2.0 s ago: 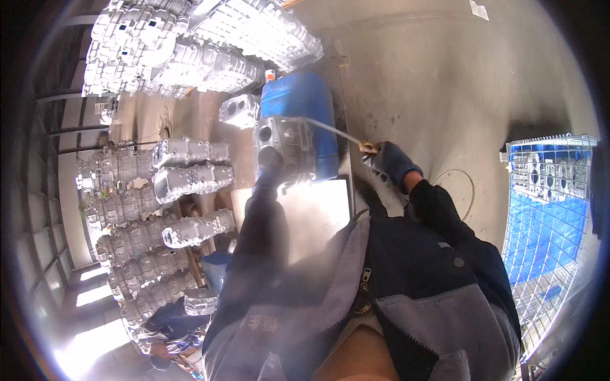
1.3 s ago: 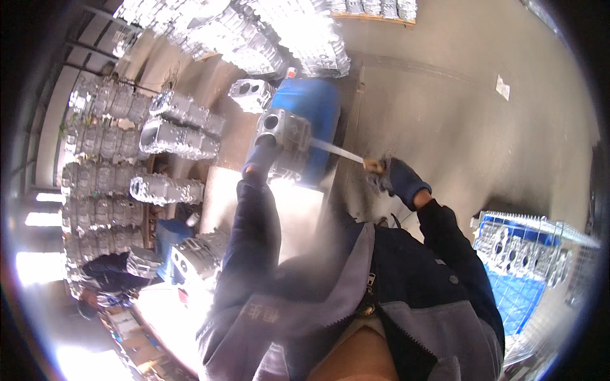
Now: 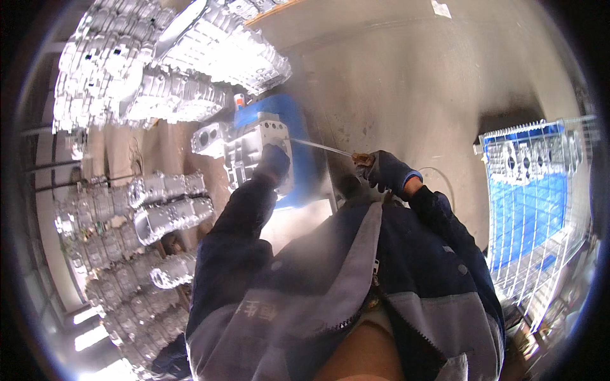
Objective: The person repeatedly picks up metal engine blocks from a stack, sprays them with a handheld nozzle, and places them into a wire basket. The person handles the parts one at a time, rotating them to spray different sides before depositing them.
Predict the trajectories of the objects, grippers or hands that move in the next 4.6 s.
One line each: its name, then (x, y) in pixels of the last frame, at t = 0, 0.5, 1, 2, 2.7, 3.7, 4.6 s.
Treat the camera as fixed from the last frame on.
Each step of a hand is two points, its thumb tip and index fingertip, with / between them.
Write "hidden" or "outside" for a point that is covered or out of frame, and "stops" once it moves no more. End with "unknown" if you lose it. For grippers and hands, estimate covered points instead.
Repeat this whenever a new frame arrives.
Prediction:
air blow gun with orange handle and long nozzle: (354, 156) (347, 145) (350, 140) (335, 146) (339, 137) (337, 152) (346, 161)
aluminium housing with two round bores: (259, 154) (255, 154) (256, 154) (255, 156) (256, 156) (255, 158) (272, 167)
left hand: (281, 159)/(278, 156) (279, 177)/(273, 163) (279, 174)/(275, 161) (277, 156)/(275, 143) (275, 158)/(273, 150) (273, 160)/(268, 151) (244, 181)/(245, 182)
right hand: (364, 173)/(360, 165) (348, 162)/(350, 160) (348, 162)/(353, 160) (346, 163)/(347, 157) (342, 157)/(347, 154) (348, 162)/(352, 155) (357, 169)/(355, 170)

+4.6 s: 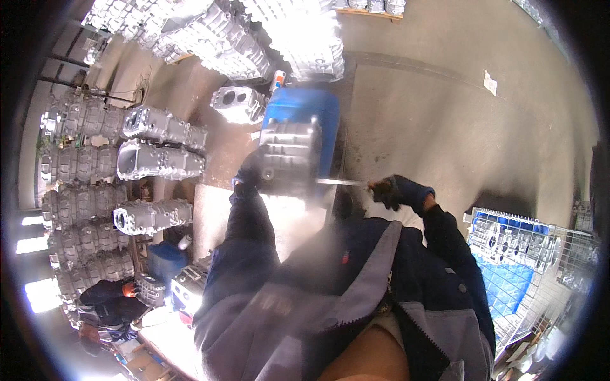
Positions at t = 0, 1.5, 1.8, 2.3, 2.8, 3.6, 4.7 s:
air blow gun with orange handle and long nozzle: (370, 185) (358, 144) (369, 194) (331, 144) (338, 141) (350, 142) hidden
aluminium housing with two round bores: (289, 157) (274, 157) (270, 161) (266, 164) (276, 158) (275, 159) (229, 91)
left hand: (256, 159)/(255, 160) (251, 173)/(240, 160) (238, 170)/(242, 164) (229, 173)/(241, 166) (258, 168)/(240, 158) (256, 169)/(247, 159) (228, 108)/(222, 112)
right hand: (377, 197)/(374, 197) (364, 157)/(373, 150) (378, 206)/(383, 194) (331, 157)/(346, 151) (342, 153)/(351, 152) (364, 157)/(368, 151) (405, 150)/(405, 147)

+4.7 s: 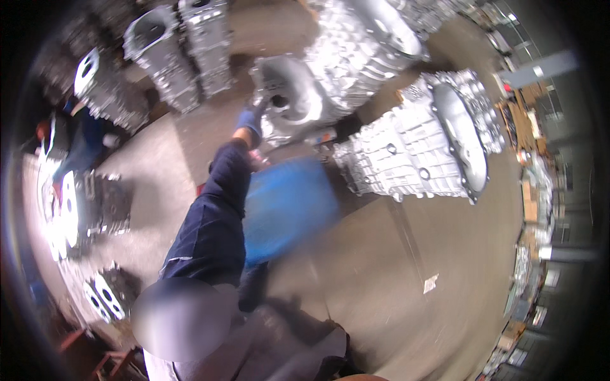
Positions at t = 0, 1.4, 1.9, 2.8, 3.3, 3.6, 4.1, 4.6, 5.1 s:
air blow gun with orange handle and long nozzle: hidden (248, 334) (260, 336) (323, 299) (306, 272) (280, 289) (266, 321) (284, 322) (261, 307)
aluminium housing with two round bores: (120, 291) (122, 284) (144, 274) (248, 249) (247, 238) (247, 238) (247, 238) (247, 238) (261, 226)
left hand: (268, 108)/(261, 100) (133, 283)/(130, 281) (140, 261)/(137, 259) (231, 262)/(226, 245) (173, 272)/(172, 264) (179, 270)/(178, 262) (183, 261)/(183, 253) (189, 226)/(191, 216) (270, 220)/(274, 197)
right hand: (334, 308)/(336, 303) (243, 344)/(250, 333) (256, 345)/(262, 337) (322, 315)/(327, 309) (296, 289)/(312, 280) (275, 302)/(289, 292) (261, 338)/(274, 329) (276, 335)/(287, 329) (255, 320)/(266, 313)

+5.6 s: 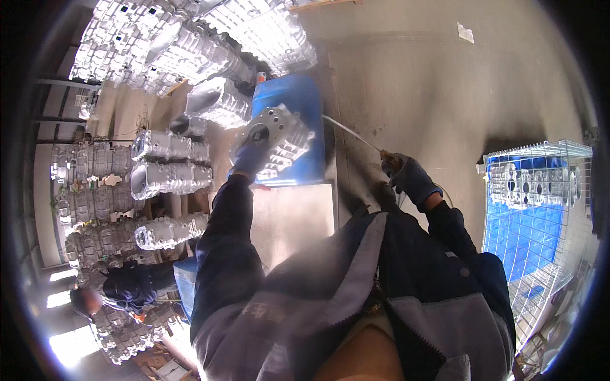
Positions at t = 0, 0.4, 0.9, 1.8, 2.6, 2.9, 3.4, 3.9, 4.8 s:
air blow gun with orange handle and long nozzle: (381, 152) (365, 162) (376, 164) (374, 152) (360, 154) (358, 154) (358, 158) (353, 148) (344, 138)
left hand: (274, 156)/(267, 138) (286, 138)/(272, 130) (288, 142)/(267, 133) (284, 161)/(273, 136) (286, 150)/(271, 150) (284, 151)/(270, 150) (281, 156)/(268, 150) (284, 155)/(270, 151) (279, 163)/(265, 153)
right hand: (386, 176)/(380, 164) (382, 177)/(375, 161) (385, 193)/(374, 171) (381, 171)/(372, 157) (358, 165)/(359, 164) (358, 164)/(357, 164) (362, 165)/(361, 164) (354, 158)/(352, 157) (348, 143)/(346, 150)

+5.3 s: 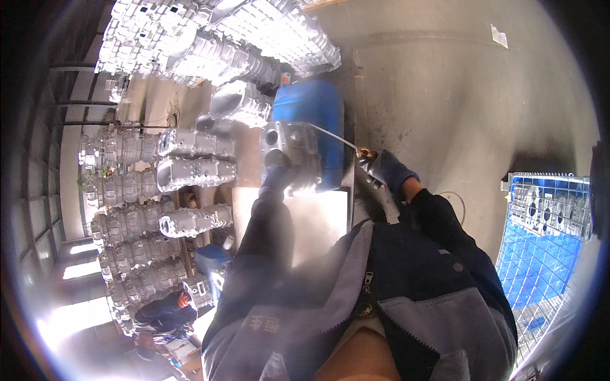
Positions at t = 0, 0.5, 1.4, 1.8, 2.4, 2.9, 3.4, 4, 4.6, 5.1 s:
air blow gun with orange handle and long nozzle: (358, 150) (362, 148) (372, 153) (382, 121) (379, 142) (381, 140) (381, 137) (376, 133) (361, 134) (362, 136)
aluminium housing with two round bores: (291, 156) (290, 156) (285, 153) hidden hidden hidden (289, 133) (289, 136) (289, 138) (283, 138)
left hand: (298, 170)/(286, 161) (295, 167)/(286, 162) (277, 147)/(276, 144) unknown
right hand: (360, 153)/(359, 160) (370, 159)/(366, 159) (388, 161)/(377, 150) (390, 143)/(384, 135) (393, 165)/(385, 143) (389, 166)/(379, 144) (383, 164)/(376, 145) (386, 157)/(377, 141) (376, 157)/(362, 140) (381, 145)/(380, 139)

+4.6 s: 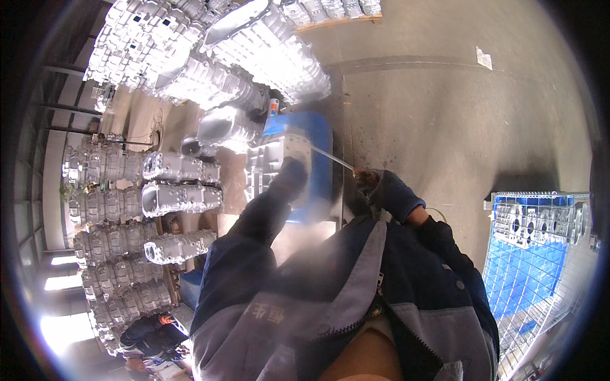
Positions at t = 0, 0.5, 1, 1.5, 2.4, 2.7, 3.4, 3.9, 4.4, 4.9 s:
air blow gun with orange handle and long nozzle: (356, 170) (356, 173) (388, 187) (358, 173) (358, 184) (336, 158) (333, 188) (360, 158) (373, 181) (356, 206)
aluminium housing with two round bores: (278, 169) (272, 169) (293, 174) (293, 180) (285, 175) (281, 177) stops
left hand: (312, 162)/(299, 155) (303, 176)/(289, 169) (264, 184)/(260, 178) (268, 182)/(260, 184) (277, 188)/(262, 180) (265, 196)/(254, 181) (254, 196)/(250, 187) (250, 190)/(251, 184) stops
right hand: (369, 193)/(356, 177) (375, 181)/(373, 175) (401, 197)/(388, 187) (376, 187)/(371, 184) (369, 190)/(375, 183) (339, 175)/(350, 171) (347, 191)/(355, 182) (367, 183)/(374, 178) (378, 195)/(381, 184) (368, 216)/(367, 201)

